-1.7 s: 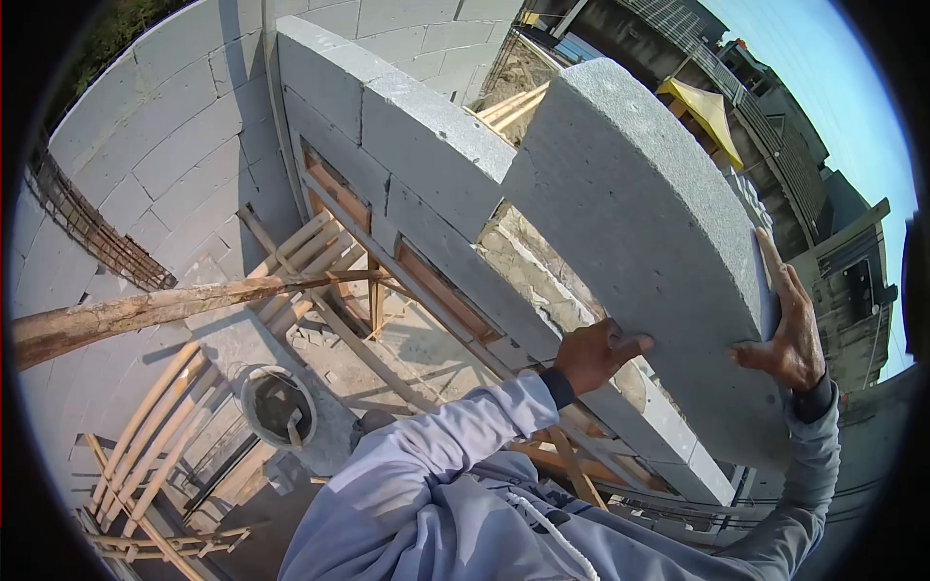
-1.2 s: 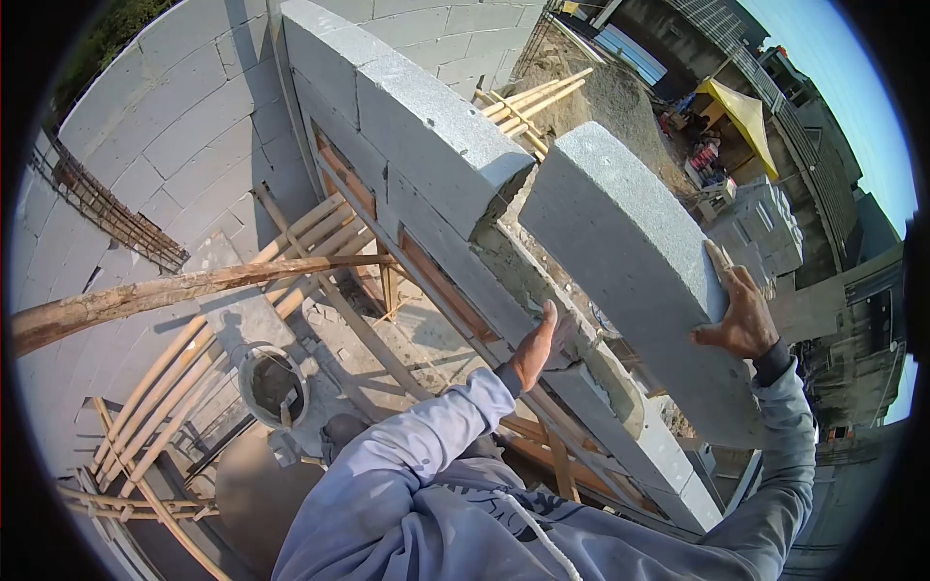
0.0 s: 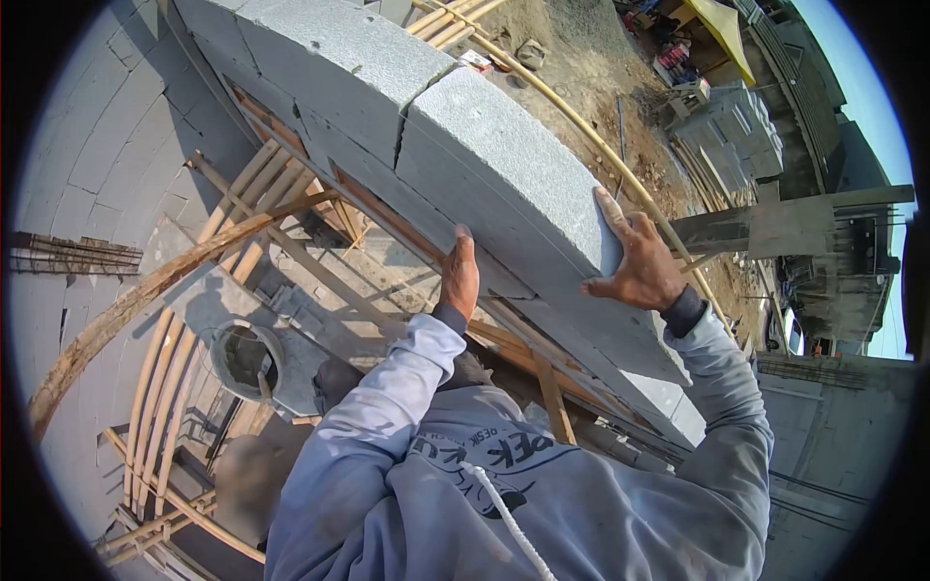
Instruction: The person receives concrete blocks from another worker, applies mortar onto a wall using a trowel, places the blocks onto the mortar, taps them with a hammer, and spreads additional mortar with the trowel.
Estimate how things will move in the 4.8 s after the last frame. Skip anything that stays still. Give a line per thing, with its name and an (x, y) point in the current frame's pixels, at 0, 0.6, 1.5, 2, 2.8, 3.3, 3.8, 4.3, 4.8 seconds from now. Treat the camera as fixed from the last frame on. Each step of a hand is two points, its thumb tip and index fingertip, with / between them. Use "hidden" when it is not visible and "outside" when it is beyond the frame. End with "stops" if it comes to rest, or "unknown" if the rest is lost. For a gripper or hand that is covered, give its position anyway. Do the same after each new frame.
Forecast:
large grey concrete block: (520, 196) (514, 197) (559, 245) stops
left hand: (456, 231)/(466, 223) (467, 220)/(475, 217) (452, 83)/(441, 54) (443, 90)/(430, 60) (447, 100)/(436, 77) (446, 100)/(438, 78) (445, 101)/(438, 80) (424, 139)/(441, 85) (392, 129)/(450, 86)
right hand: (592, 291)/(606, 193) (594, 294)/(605, 199) (603, 384)/(632, 376) (593, 370)/(603, 350) (593, 377)/(604, 363) (594, 381)/(603, 370) (589, 380)/(598, 370) (592, 373)/(603, 358) (600, 368)/(607, 360)

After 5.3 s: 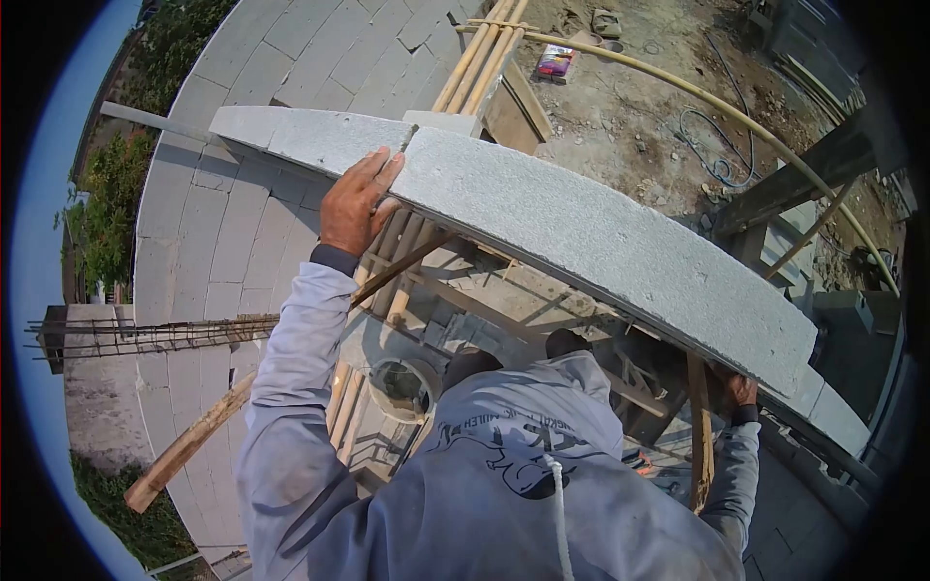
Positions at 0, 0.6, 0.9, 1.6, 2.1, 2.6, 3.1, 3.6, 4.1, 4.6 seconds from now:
wooden-handled hammer: hidden hidden (453, 428) (479, 424) (470, 464) (620, 478) (787, 458) (771, 415) (761, 392) (731, 472)
left hand: (392, 204)/(403, 157) (386, 361)/(367, 361) (457, 450)/(456, 456) (487, 423)/(479, 427) (443, 472)/(443, 467) (541, 419)/(540, 370) (639, 279)/(601, 244) (620, 270)/(597, 238) (623, 269)/(604, 237) (616, 249)/(581, 226)
right hand: (720, 377)/(736, 364) (689, 405)/(723, 378) (623, 366)/(637, 369) (543, 393)/(550, 383) (471, 458)/(471, 441) (595, 507)/(598, 511) (779, 452)/(775, 459) (754, 427)/(752, 431) (741, 415)/(741, 419) (706, 497)/(710, 491)

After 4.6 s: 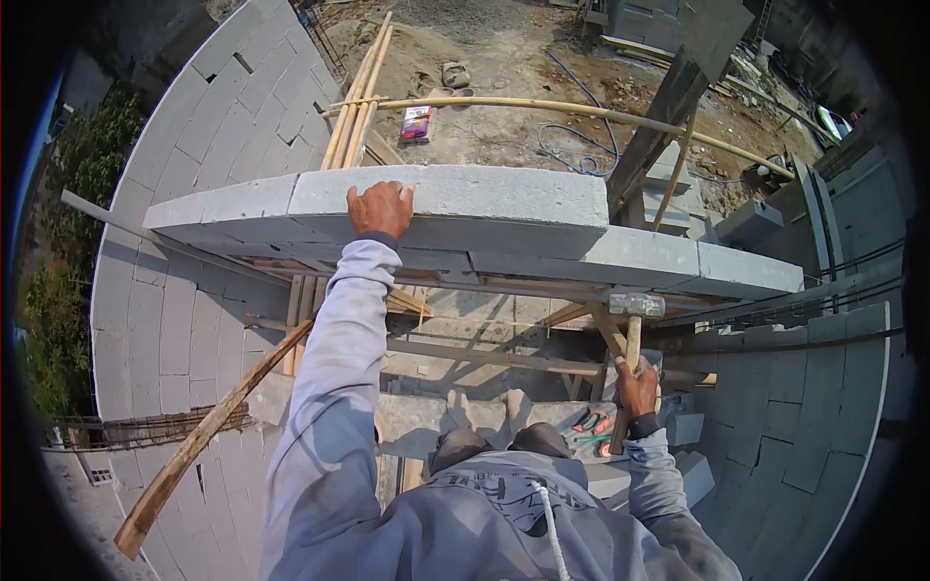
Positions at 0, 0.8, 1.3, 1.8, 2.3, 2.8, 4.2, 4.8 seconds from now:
wooden-handled hammer: (634, 334) (450, 171) (370, 184) (369, 170) (453, 178) (560, 202) (343, 159) (343, 170)
left hand: (412, 189)/(394, 189) (369, 192)/(346, 178) (339, 204)/(341, 183) (343, 204)/(342, 184) (339, 205)/(342, 182) (338, 205)/(341, 183) (313, 197)/(299, 182) (309, 199)/(297, 182)
right hand: (621, 361)/(626, 358) (452, 215)/(473, 206) (378, 220)/(390, 210) (369, 216)/(383, 204) (453, 233)/(467, 211) (565, 249)/(576, 229) (352, 213)/(362, 190) (346, 215)/(353, 188)

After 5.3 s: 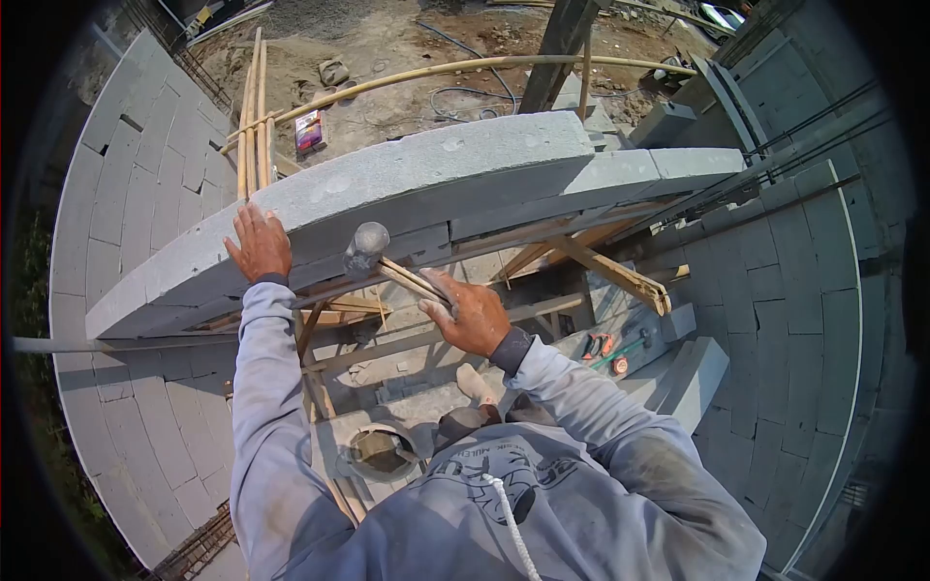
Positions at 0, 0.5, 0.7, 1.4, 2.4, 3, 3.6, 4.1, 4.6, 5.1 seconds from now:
wooden-handled hammer: (395, 272) (555, 385) (573, 390) (574, 340) (431, 415) stops
metal mortar trowel: hidden hidden hidden (400, 449) (400, 449) (399, 436) (377, 409) (406, 428) (401, 438) (395, 433)
white mortar bucket: (381, 452) (381, 452) (381, 452) (381, 452) (381, 452) (364, 437) (364, 430) (367, 428) (374, 423) (375, 449)
right hand: (428, 305)/(432, 276) (561, 412)/(567, 416) (581, 407)/(585, 414) (592, 354)/(596, 356) (448, 431)/(449, 421) (409, 440)/(409, 434) (381, 409)/(378, 404) (421, 427)/(417, 424) (416, 444)/(412, 440) (416, 431)/(411, 424)

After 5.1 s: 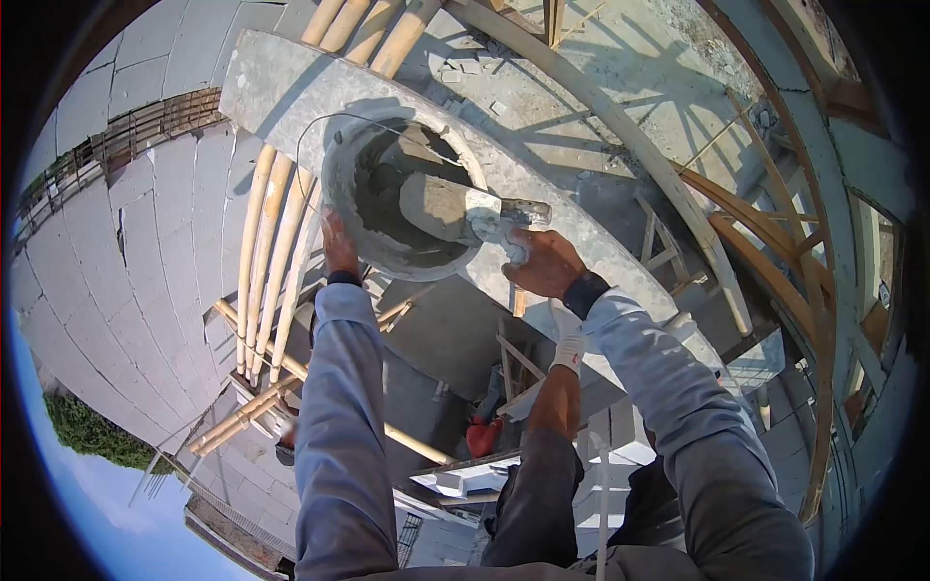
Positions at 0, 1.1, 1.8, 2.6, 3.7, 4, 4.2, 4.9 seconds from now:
metal mortar trowel: (462, 212) (790, 511) hidden hidden hidden hidden (868, 455) (855, 474)
right hand: (511, 268)/(513, 239) outside/(755, 556) unknown

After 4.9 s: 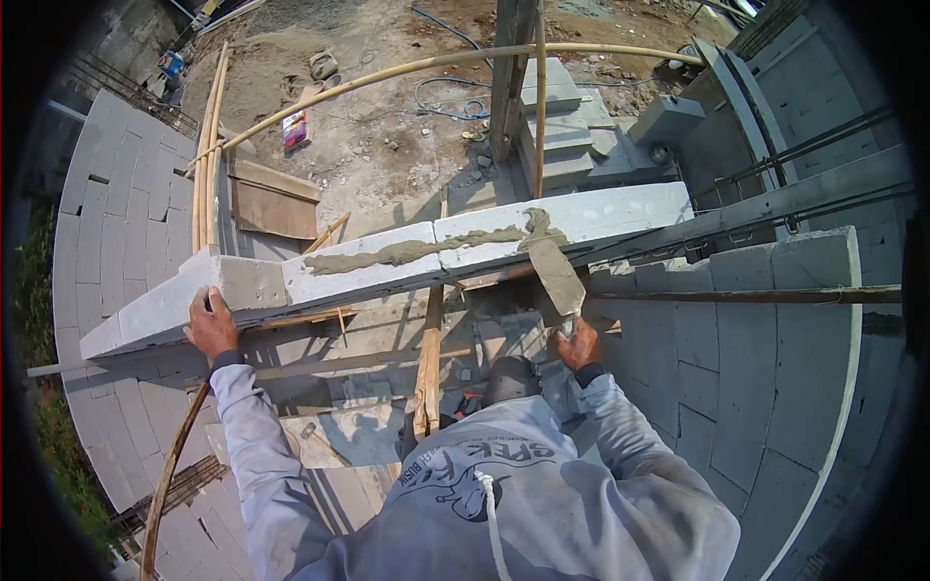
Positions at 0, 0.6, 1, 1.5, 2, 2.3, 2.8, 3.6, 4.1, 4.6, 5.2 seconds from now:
metal mortar trowel: (558, 280) (546, 250) (453, 271) (348, 289) (320, 310) (331, 320) (431, 286) (547, 248) (587, 284) (484, 243) (488, 271)
right hand: (557, 333)/(569, 322) (545, 287)/(548, 294) (456, 314)/(461, 316) (356, 325)/(371, 319) (333, 343)/(349, 328) (355, 355)/(371, 338) (448, 336)/(465, 325) (541, 290)/(559, 292) (578, 325)/(595, 326) (486, 296)/(500, 297) (494, 318)/(506, 318)

